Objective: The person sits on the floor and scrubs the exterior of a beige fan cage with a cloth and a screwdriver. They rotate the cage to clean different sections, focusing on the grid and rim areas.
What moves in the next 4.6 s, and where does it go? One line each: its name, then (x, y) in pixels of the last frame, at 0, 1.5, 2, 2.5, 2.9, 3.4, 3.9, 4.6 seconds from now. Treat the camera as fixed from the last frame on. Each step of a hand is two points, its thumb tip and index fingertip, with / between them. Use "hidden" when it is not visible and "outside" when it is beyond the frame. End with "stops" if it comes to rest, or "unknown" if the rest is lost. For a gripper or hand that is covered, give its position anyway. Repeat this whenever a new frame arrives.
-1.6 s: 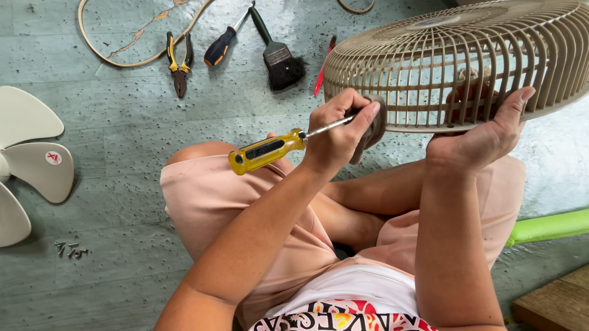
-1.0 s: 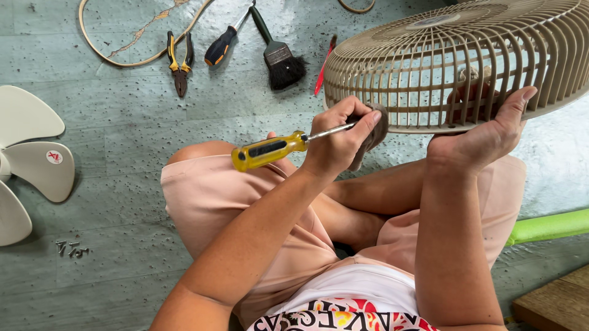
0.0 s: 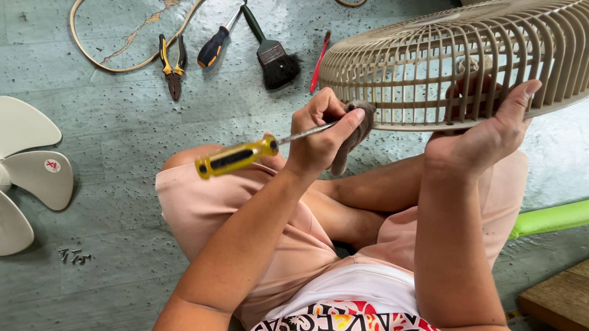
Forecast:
beige fan cage: (458, 63) (449, 59) (451, 61) (449, 59) (447, 66) (450, 83) (457, 86) (461, 74)
yellow-handled screwdriver: (260, 150) (285, 169) (271, 154) (270, 133) (278, 168) (284, 194) (308, 213) (319, 210)
gray-brown cloth: (360, 123) (350, 96) (354, 107) (359, 116) (373, 113) (385, 130) (374, 121) (371, 119)
left hand: (360, 113)/(339, 125) (351, 92)/(333, 107) (349, 92)/(330, 107) (354, 104)/(338, 116) (372, 123)/(355, 123) (378, 142)/(372, 138) (368, 134)/(365, 133) (366, 129)/(363, 129)
right hand: (536, 90)/(517, 68) (511, 90)/(489, 64) (515, 97)/(495, 69) (515, 100)/(488, 74) (553, 103)/(525, 75) (550, 124)/(519, 100) (526, 124)/(490, 107) (522, 116)/(496, 86)

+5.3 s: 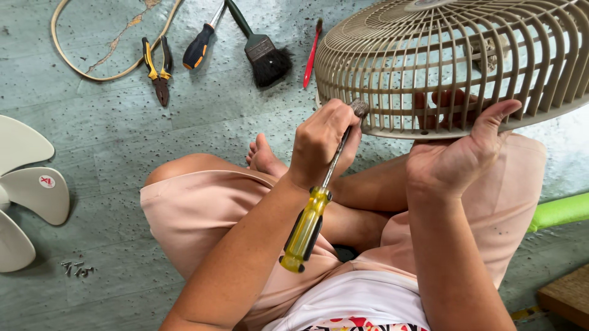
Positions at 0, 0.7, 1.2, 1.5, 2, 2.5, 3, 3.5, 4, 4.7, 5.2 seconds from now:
beige fan cage: (453, 60) (447, 57) (445, 56) (443, 55) (444, 55) (447, 57) (443, 60) stops
yellow-handled screwdriver: (315, 208) (305, 197) (311, 206) (329, 208) (325, 204) (301, 204) (330, 222) (324, 212) (318, 214) (322, 219) (321, 213)
left hand: (355, 124)/(351, 122) (357, 116)/(350, 116) (360, 125)/(353, 125) (363, 123)/(359, 119) (361, 107)/(355, 107) (361, 119)/(351, 122) (360, 122)/(351, 123) (358, 112)/(348, 114) (360, 120)/(350, 122) stops
right hand: (518, 108)/(503, 77) (528, 109)/(497, 71) (537, 106)/(508, 70) (536, 98)/(499, 70) (531, 106)/(493, 75) (541, 101)/(511, 67) (526, 109)/(494, 74) (531, 107)/(491, 74) (534, 106)/(497, 72) (530, 110)/(497, 76) (537, 105)/(499, 75)

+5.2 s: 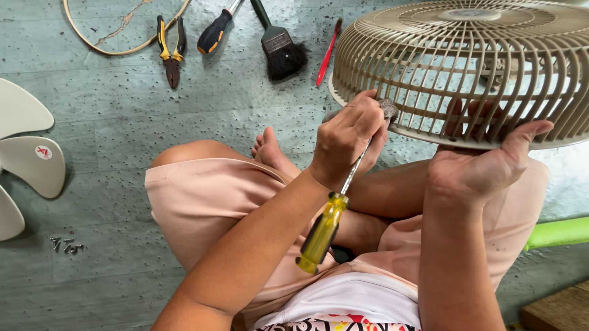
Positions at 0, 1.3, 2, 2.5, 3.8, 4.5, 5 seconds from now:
beige fan cage: (466, 70) (465, 73) (467, 73) (428, 72) (432, 65) (474, 70) (476, 66)
yellow-handled screwdriver: (333, 211) (279, 137) (316, 178) (316, 191) (292, 165) (325, 178) (307, 145)
gray-brown cloth: (387, 109) (391, 127) (417, 126) (420, 132) (409, 133) (405, 133) (391, 136)
left hand: (381, 120)/(376, 120) (389, 131)/(376, 128) (415, 133)/(403, 124) (413, 141)/(411, 133) (402, 140)/(393, 139) (401, 136)/(388, 132) (385, 134)/(376, 132)
right hand: (556, 125)/(519, 93) (578, 127)/(555, 88) (576, 130)/(554, 94) (534, 125)/(516, 108) (534, 123)/(517, 99) (562, 125)/(537, 98) (552, 125)/(529, 92)

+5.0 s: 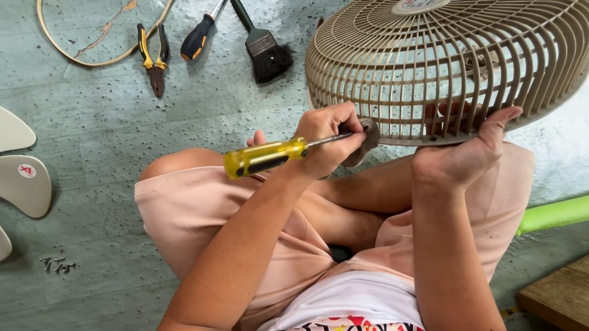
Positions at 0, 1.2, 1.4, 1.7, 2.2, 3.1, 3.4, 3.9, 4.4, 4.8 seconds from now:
yellow-handled screwdriver: (286, 152) (282, 185) (286, 188) (284, 182) (285, 163) (284, 141) (263, 127) (262, 92) (246, 100) (256, 107)
gray-brown cloth: (367, 137) (364, 117) (365, 114) (367, 119) (366, 122) (359, 125) (356, 125) (346, 128) (347, 125) (356, 123)
left hand: (361, 135)/(353, 133) (360, 118)/(349, 120) (360, 115)/(348, 116) (360, 116)/(350, 117) (362, 115)/(352, 116) (360, 103)/(349, 106) (357, 100)/(346, 104) (355, 103)/(344, 102) (351, 94)/(340, 97) (360, 106)/(350, 106)
right hand: (518, 116)/(496, 84) (522, 110)/(499, 79) (521, 111)/(498, 80) (519, 114)/(496, 83) (509, 116)/(488, 87) (507, 117)/(483, 95) (507, 119)/(481, 99) (504, 111)/(476, 99) stops

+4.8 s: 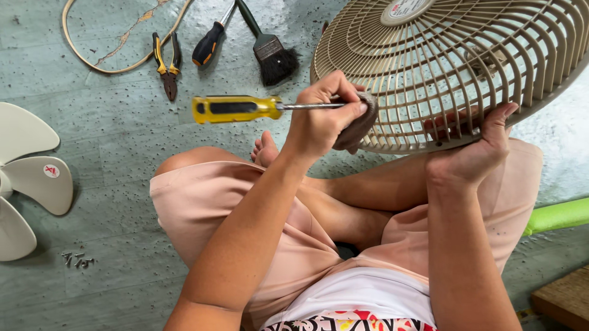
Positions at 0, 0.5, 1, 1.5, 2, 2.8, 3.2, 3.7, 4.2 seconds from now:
beige fan cage: (445, 64) (442, 64) (449, 60) (450, 59) (449, 54) (451, 50) (450, 51) (449, 53) (452, 55)
yellow-handled screwdriver: (261, 108) (247, 91) (269, 131) (247, 99) (285, 140) (271, 133) (277, 138) (292, 141) (291, 137)
gray-brown cloth: (360, 121) (352, 123) (369, 119) (356, 117) (371, 116) (371, 114) (374, 113) (376, 118) (373, 127)
left hand: (364, 105)/(354, 105) (354, 95)/(344, 97) (368, 113)/(356, 112) (358, 99)/(349, 101) (367, 109)/(358, 114) (366, 111)/(355, 114) (370, 110)/(360, 113) (375, 116)/(365, 121) (366, 124)/(359, 124)
right hand: (514, 108)/(487, 97) (518, 97)/(489, 90) (528, 91)/(496, 73) (524, 93)/(489, 77) (522, 88)/(492, 64) (531, 88)/(501, 57) (529, 88)/(500, 59) (524, 93)/(495, 62) (514, 102)/(495, 76)

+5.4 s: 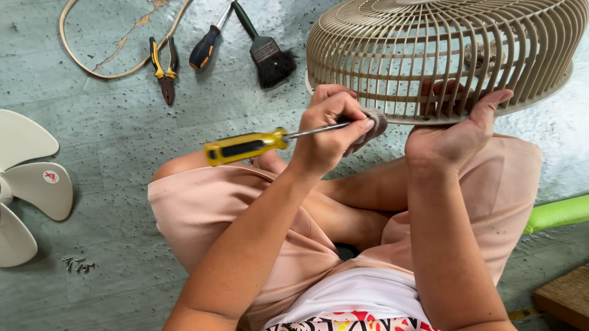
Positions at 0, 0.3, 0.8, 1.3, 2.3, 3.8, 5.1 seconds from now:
beige fan cage: (440, 53) (440, 54) (439, 54) (440, 55) (437, 55) (435, 61) (443, 68)
yellow-handled screwdriver: (268, 142) (304, 159) (299, 163) (281, 152) (302, 171) (278, 117) (244, 89)
gray-brown cloth: (374, 125) (376, 122) (370, 122) (369, 127) (368, 116) (340, 129) (337, 122)
left hand: (368, 125)/(359, 124) (369, 124)/(365, 125) (367, 119)/(358, 123) (361, 123)/(353, 127) (361, 110)/(357, 110) (341, 106)/(333, 107) (338, 92)/(330, 94)
right hand: (510, 98)/(489, 68) (501, 99)/(479, 70) (494, 98)/(479, 75) (497, 96)/(487, 73) (491, 98)/(469, 72) (519, 98)/(501, 79) (525, 93)/(491, 90)

